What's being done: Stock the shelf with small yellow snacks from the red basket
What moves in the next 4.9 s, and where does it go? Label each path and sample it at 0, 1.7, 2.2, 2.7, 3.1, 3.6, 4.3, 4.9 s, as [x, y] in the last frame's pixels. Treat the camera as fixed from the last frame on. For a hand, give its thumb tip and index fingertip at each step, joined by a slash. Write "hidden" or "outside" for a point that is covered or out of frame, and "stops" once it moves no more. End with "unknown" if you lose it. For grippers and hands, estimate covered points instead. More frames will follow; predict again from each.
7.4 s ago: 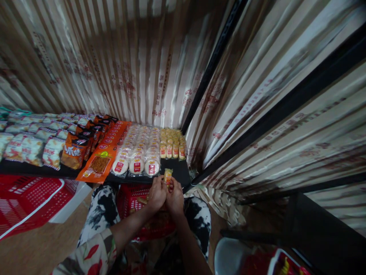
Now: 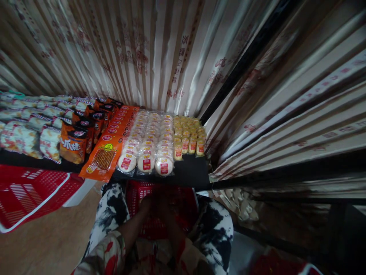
small yellow snack packet: hidden [164, 197] [177, 198] [183, 188] [188, 178] [190, 168] [192, 160] [190, 153]

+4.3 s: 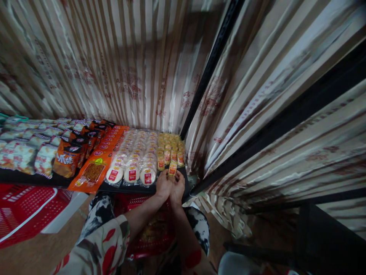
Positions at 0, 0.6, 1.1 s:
small yellow snack packet: [172, 169] [170, 163] [168, 162]
right hand: [173, 177]/[175, 172] [173, 172]/[174, 166] [171, 172]/[171, 165]

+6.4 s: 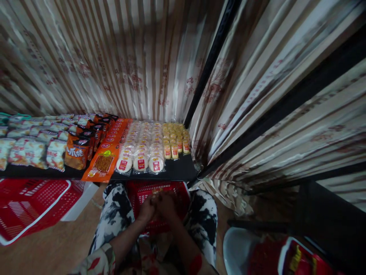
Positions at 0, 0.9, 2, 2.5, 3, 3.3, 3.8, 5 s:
small yellow snack packet: hidden [166, 187] [174, 174] [182, 167] [185, 159] [186, 154] [184, 151] [181, 150]

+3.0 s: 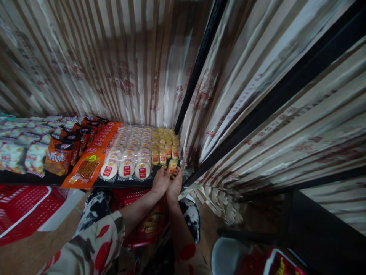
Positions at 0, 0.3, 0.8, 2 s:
small yellow snack packet: [172, 166] [173, 161] [171, 157] [169, 156]

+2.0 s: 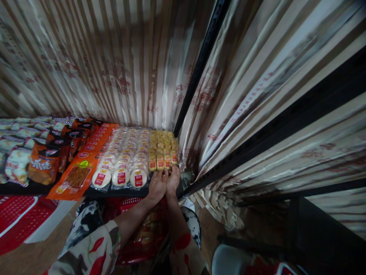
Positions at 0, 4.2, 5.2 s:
small yellow snack packet: hidden [148, 206] [158, 187]
right hand: [168, 170]/[168, 165] [151, 214]/[152, 205] [157, 193]/[163, 184]

